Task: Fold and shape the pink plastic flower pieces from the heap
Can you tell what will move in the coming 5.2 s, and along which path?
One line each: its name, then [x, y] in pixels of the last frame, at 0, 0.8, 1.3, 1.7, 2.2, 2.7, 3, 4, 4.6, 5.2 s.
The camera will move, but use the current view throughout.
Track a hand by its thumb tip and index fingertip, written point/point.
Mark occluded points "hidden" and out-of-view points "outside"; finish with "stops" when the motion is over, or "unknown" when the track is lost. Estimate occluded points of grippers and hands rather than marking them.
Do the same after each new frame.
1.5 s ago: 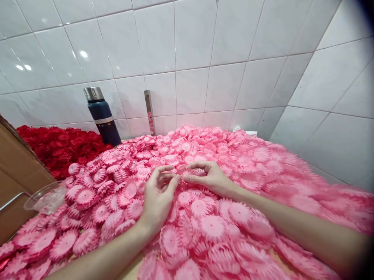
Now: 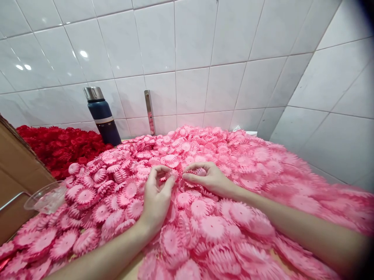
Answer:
pink plastic flower piece: [176, 175] [182, 177] [185, 180] [184, 180] [183, 180] [177, 177] [181, 178] [185, 176] [176, 177] [184, 177]
left hand: [176, 175]/[172, 173] [183, 179]/[182, 175] [190, 184]/[188, 178] [183, 180]/[183, 183] [186, 180]/[187, 183] [173, 175]/[170, 172] [185, 181]/[181, 177] [188, 181]/[187, 179] [170, 175]/[168, 175] [182, 180]/[182, 177]
right hand: [184, 177]/[183, 176] [185, 180]/[186, 180] [185, 180]/[191, 185] [185, 181]/[185, 182] [185, 182]/[191, 185] [185, 177]/[186, 178] [185, 179]/[183, 176] [185, 176]/[187, 174] [185, 185]/[182, 175] [187, 177]/[186, 173]

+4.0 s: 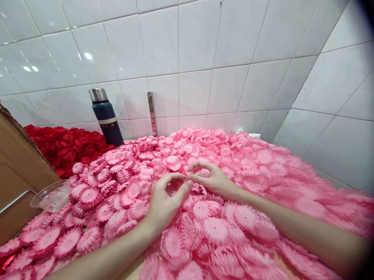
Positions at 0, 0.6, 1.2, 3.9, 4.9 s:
pink plastic flower piece: [188, 177] [178, 178] [186, 178] hidden hidden
left hand: [191, 183]/[190, 180] [172, 176]/[170, 175] [185, 181]/[184, 178] [180, 195]/[185, 195] [182, 194]/[188, 194]
right hand: [188, 177]/[190, 175] [187, 186]/[184, 176] [189, 178]/[188, 174] [166, 157]/[161, 153] [163, 152]/[162, 149]

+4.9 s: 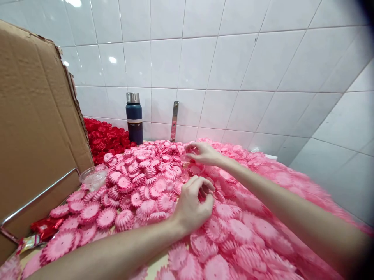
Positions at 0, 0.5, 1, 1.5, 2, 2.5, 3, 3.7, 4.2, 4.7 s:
pink plastic flower piece: hidden hidden hidden [199, 163] [212, 179] [200, 173] [208, 172] [206, 178] [206, 173] [209, 174]
left hand: [208, 194]/[215, 195] [208, 195]/[214, 195] [207, 195]/[214, 195] [204, 176]/[197, 169] [209, 182]/[208, 180] [200, 174]/[197, 170] [210, 180]/[206, 169] [212, 182]/[208, 179] [207, 174]/[207, 174] [214, 183]/[211, 172]
right hand: [187, 156]/[184, 153] [192, 154]/[184, 153] [176, 162]/[176, 167] [205, 163]/[203, 166] [220, 186]/[216, 180] [208, 176]/[207, 175] [219, 171]/[214, 177] [224, 172]/[221, 178] [216, 183]/[215, 178] [216, 172]/[215, 172]

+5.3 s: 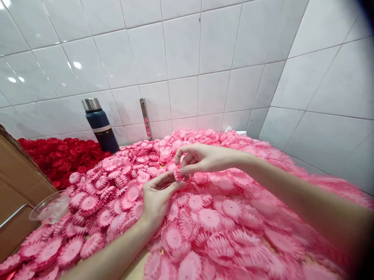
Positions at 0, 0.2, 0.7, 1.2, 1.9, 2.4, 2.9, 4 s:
left hand: [184, 182]/[179, 171] [184, 183]/[178, 172] [186, 183]/[177, 169] [183, 180]/[176, 169] [175, 179]/[175, 174] [183, 178]/[182, 183] [201, 199]/[199, 210] [206, 201]/[203, 210]
right hand: [182, 174]/[179, 169] [182, 175]/[177, 169] [183, 174]/[176, 167] [186, 175]/[179, 168] [197, 154]/[193, 151] [188, 176]/[188, 169] [210, 208]/[207, 193] [211, 218]/[208, 199]

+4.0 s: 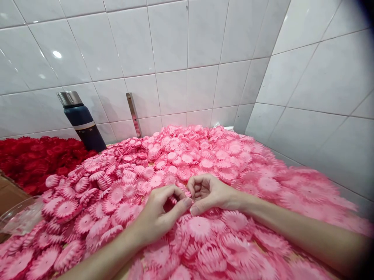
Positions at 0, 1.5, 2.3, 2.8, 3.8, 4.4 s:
left hand: [190, 200]/[189, 209] [176, 184]/[178, 191] [159, 178]/[159, 188] [166, 179]/[161, 177] [171, 181]/[170, 176] [173, 183]/[171, 178]
right hand: [195, 216]/[193, 197] [191, 188]/[188, 187] [190, 181]/[192, 184] [191, 189]/[189, 182] [189, 181]/[191, 183] [189, 186]/[183, 179]

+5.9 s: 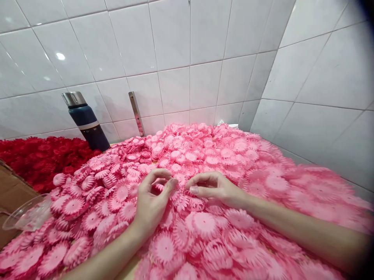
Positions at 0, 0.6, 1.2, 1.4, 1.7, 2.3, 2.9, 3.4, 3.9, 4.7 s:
pink plastic flower piece: hidden hidden hidden hidden hidden hidden hidden [174, 191] [171, 194] [187, 187]
left hand: [176, 180]/[173, 181] [185, 189]/[179, 197] [172, 178]/[169, 175] [181, 184]/[181, 181] [188, 189]/[186, 193] [187, 189]/[185, 187] [192, 196]/[194, 192] [173, 178]/[173, 181] [167, 180]/[177, 172] [188, 194]/[188, 177]
right hand: [190, 193]/[186, 193] [188, 202]/[191, 205] [191, 186]/[185, 175] [192, 186]/[189, 177] [191, 190]/[193, 185] [193, 185]/[193, 179] [191, 190]/[192, 184] [191, 182]/[191, 181] [193, 188]/[190, 196] [194, 185]/[187, 187]

